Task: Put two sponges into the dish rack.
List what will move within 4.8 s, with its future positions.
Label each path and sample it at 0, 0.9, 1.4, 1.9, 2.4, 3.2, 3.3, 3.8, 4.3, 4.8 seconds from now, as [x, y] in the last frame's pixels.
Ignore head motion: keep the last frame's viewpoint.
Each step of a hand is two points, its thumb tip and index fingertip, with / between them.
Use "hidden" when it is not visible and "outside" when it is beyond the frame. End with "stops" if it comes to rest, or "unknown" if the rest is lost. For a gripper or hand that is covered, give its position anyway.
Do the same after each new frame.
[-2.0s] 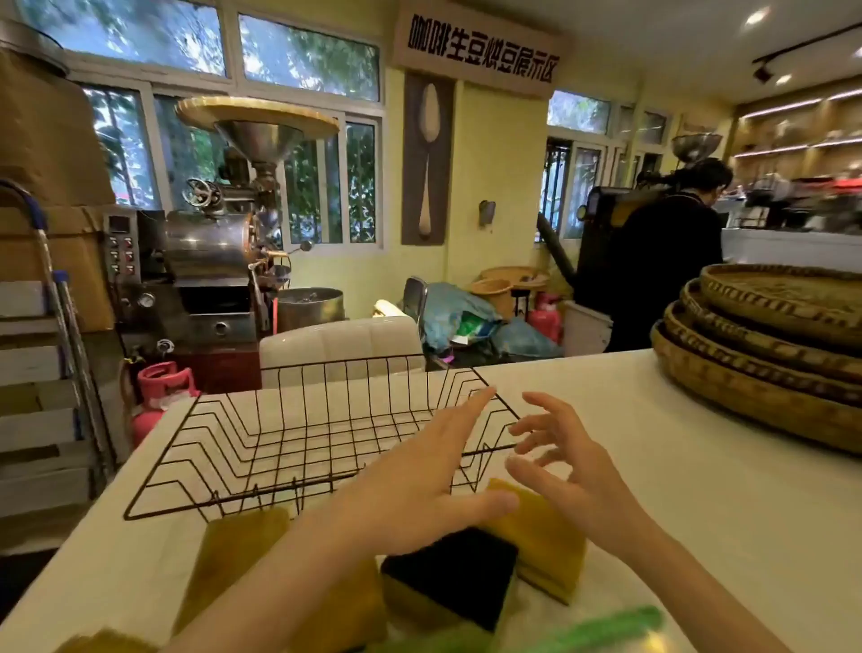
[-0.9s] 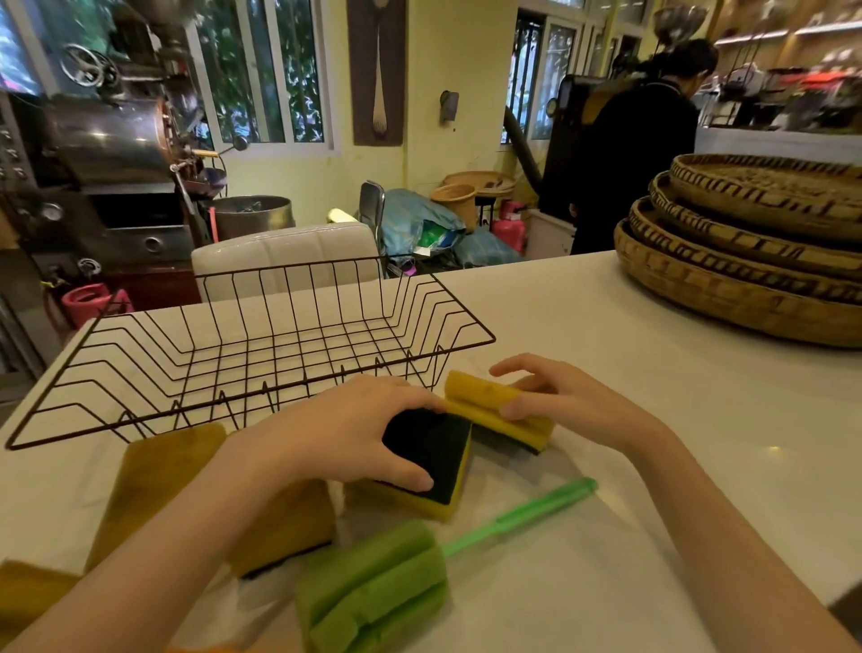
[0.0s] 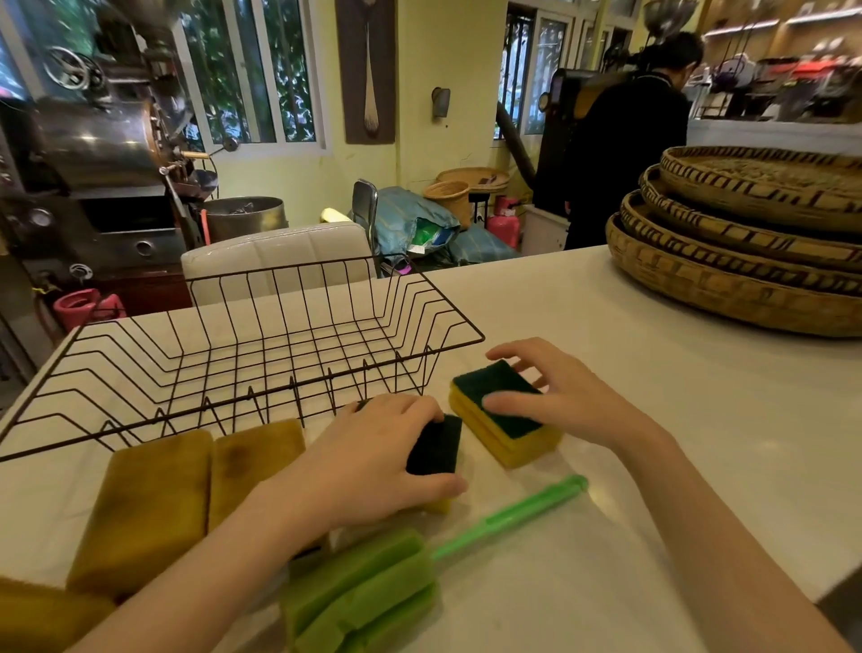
yellow and green sponge: [426, 455] [404, 392] [317, 268] [310, 321] [318, 332] [320, 325] [320, 325] [319, 322] [320, 325] [305, 332]
yellow and green sponge: [505, 412] [532, 379] [407, 242] [360, 282] [360, 310] [362, 319] stops
left hand: [477, 480]/[461, 415] [426, 439]/[442, 327] [347, 280]/[322, 213] [345, 290]/[298, 278] [340, 293]/[301, 295] [319, 342]/[314, 307] [311, 343]/[313, 301] [316, 342]/[305, 307] [320, 345]/[302, 305] [255, 352]/[250, 259]
right hand: [481, 393]/[480, 350] [542, 416]/[503, 340] [400, 257]/[411, 211] [348, 307]/[361, 254] [341, 330]/[357, 286] [360, 342]/[351, 301] [364, 340]/[349, 304] [364, 334]/[358, 304] [363, 339]/[354, 307] [293, 307]/[285, 229]

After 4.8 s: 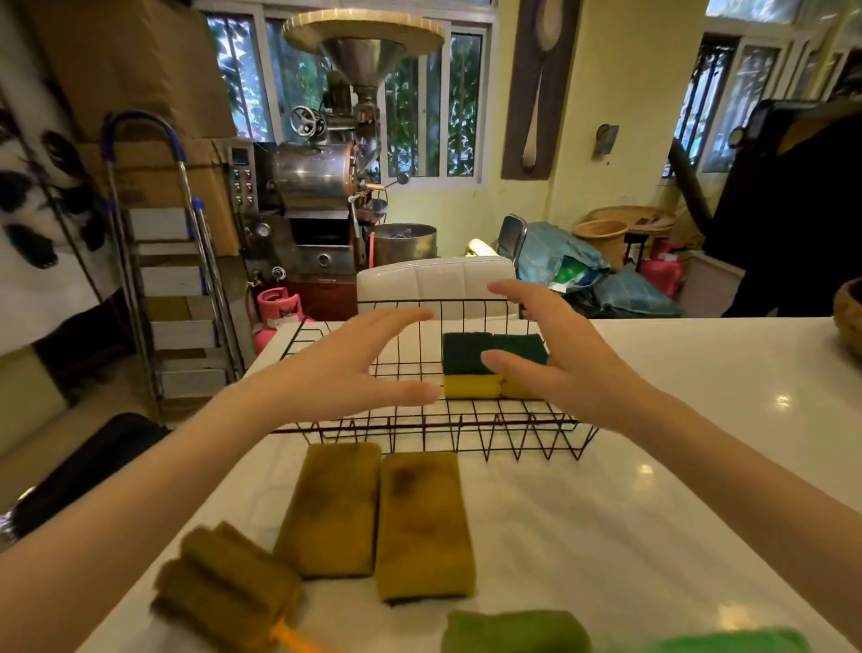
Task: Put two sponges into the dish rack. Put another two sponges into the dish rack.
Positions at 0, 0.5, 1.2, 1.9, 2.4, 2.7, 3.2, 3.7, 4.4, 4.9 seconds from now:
yellow and green sponge: [331, 509] [331, 509] [348, 502] [351, 508] [354, 498] [361, 500] [388, 535] [394, 554] [403, 541] [398, 356]
yellow and green sponge: [424, 525] [424, 525] [463, 465] [458, 521] [457, 525] [495, 520] [495, 521] [493, 524] [524, 505] [489, 333]
left hand: [446, 391]/[448, 300] [388, 586]/[404, 461] [366, 589]/[404, 481] [373, 604]/[399, 506] [373, 593]/[386, 506] [360, 509]/[355, 459] [372, 514]/[341, 535] [418, 649]/[416, 559] [404, 604]/[424, 522] [400, 396]/[408, 332]
right hand: [479, 352]/[483, 277] [402, 582]/[389, 470] [462, 488]/[448, 467] [482, 460]/[487, 462] [437, 551]/[445, 453] [481, 529]/[459, 448] [486, 529]/[452, 456] [463, 531]/[470, 478] [516, 550]/[492, 468] [488, 371]/[479, 298]

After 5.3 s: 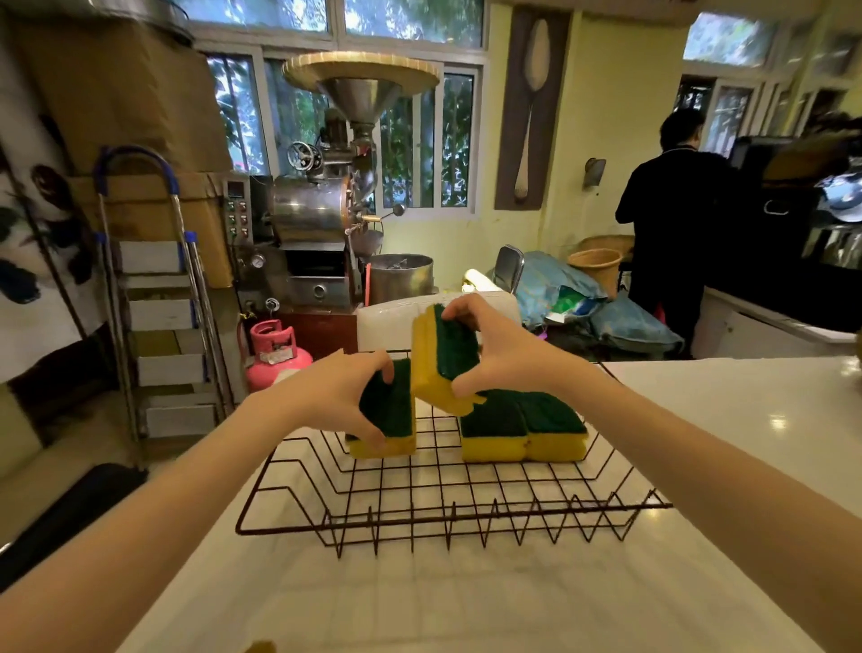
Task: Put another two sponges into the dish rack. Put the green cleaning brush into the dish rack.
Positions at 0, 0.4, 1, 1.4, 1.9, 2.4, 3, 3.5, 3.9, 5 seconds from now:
yellow and green sponge: [382, 408] [368, 417] [368, 424] [369, 425] [370, 428] [373, 430] [372, 414] stops
yellow and green sponge: [447, 358] [420, 387] [428, 416] [426, 419] [426, 420] [428, 424] stops
green sponge cleaning brush: outside outside outside outside outside outside outside outside outside [539, 542]
left hand: [390, 440]/[398, 382] [375, 441]/[378, 391] [375, 447]/[381, 400] [376, 445]/[382, 405] [378, 439]/[383, 405] [378, 439]/[381, 407] [401, 444]/[406, 377] outside/[551, 440] outside [511, 615]/[549, 496]
right hand: [446, 387]/[440, 318] [421, 414]/[410, 355] [423, 438]/[408, 387] [421, 437]/[408, 388] [419, 444]/[404, 386] [425, 448]/[405, 392] [420, 437]/[402, 350] [496, 573]/[480, 403] outside [638, 571]/[627, 538]

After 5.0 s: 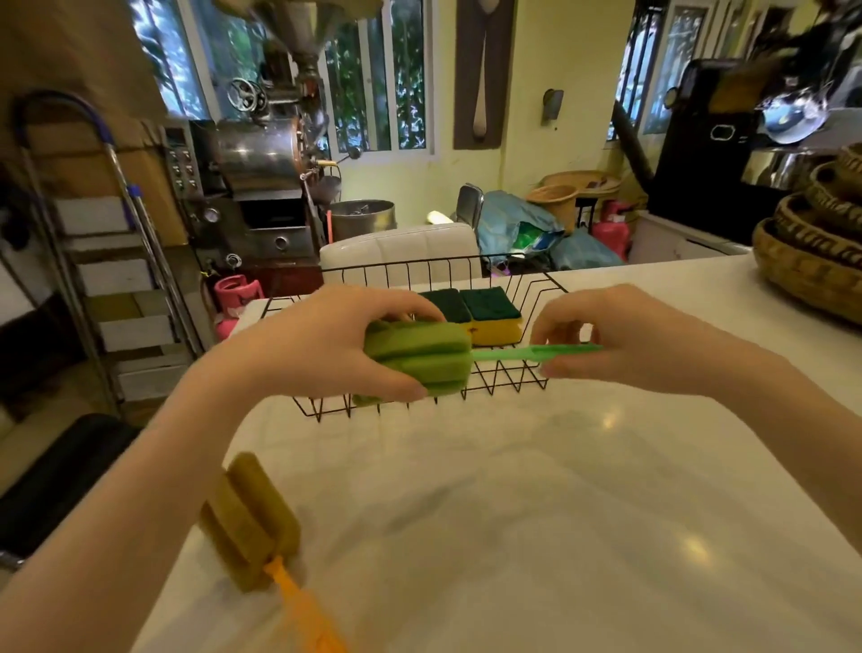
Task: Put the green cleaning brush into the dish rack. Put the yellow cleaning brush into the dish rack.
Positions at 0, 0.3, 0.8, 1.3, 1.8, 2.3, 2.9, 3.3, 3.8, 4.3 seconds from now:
green sponge cleaning brush: [461, 355] [398, 290] [366, 326] [374, 351] [378, 356] stops
yellow sponge cleaning brush with orange handle: [267, 555] [267, 555] [267, 555] [267, 555] [267, 555] [267, 555] [267, 555] [295, 535] [309, 506] [343, 345]
left hand: [436, 390]/[464, 317] [374, 316]/[391, 251] [343, 343]/[347, 305] [347, 365]/[352, 333] [353, 364]/[359, 343] [360, 333]/[373, 297] [309, 490]/[334, 351] [268, 575]/[308, 465] [244, 534]/[292, 455] [307, 361]/[309, 287]
right hand: [534, 372]/[528, 354] [462, 291]/[457, 277] [439, 320]/[432, 322] [437, 348]/[432, 358] [432, 350]/[426, 357] [411, 326]/[392, 277] [307, 533]/[273, 390] outside/[252, 581] [320, 613]/[283, 544] [368, 351]/[338, 341]

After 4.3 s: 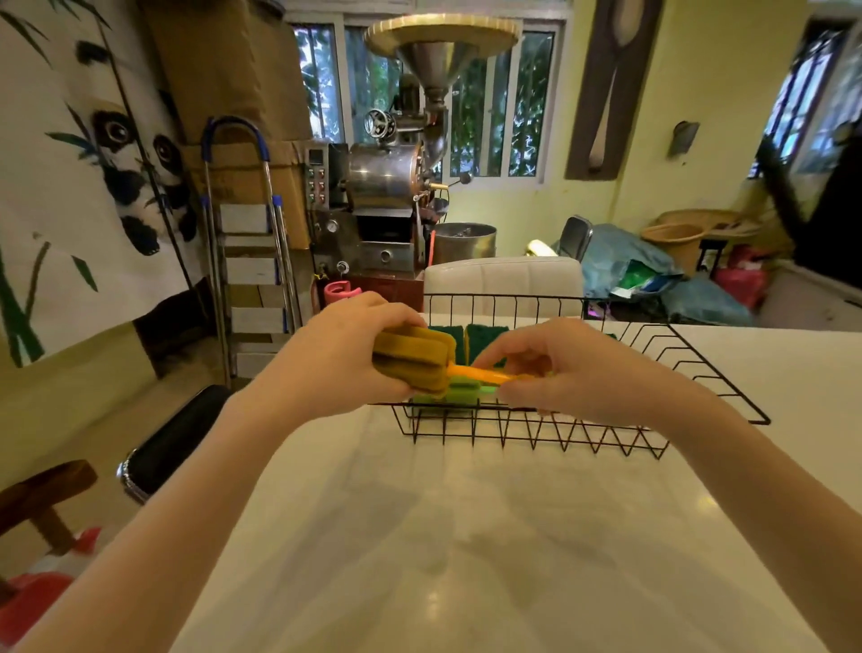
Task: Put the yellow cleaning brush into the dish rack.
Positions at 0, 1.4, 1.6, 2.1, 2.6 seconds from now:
yellow sponge cleaning brush with orange handle: [447, 369] [578, 247] [569, 267] [574, 369] [589, 411]
left hand: [427, 386]/[437, 315] [531, 334]/[542, 330] [507, 336]/[516, 333] [501, 384]/[513, 385] [518, 395]/[533, 404]
right hand: [487, 389]/[460, 373] [556, 262]/[552, 249] [539, 306]/[529, 302] [592, 374]/[559, 320] [607, 406]/[591, 374]

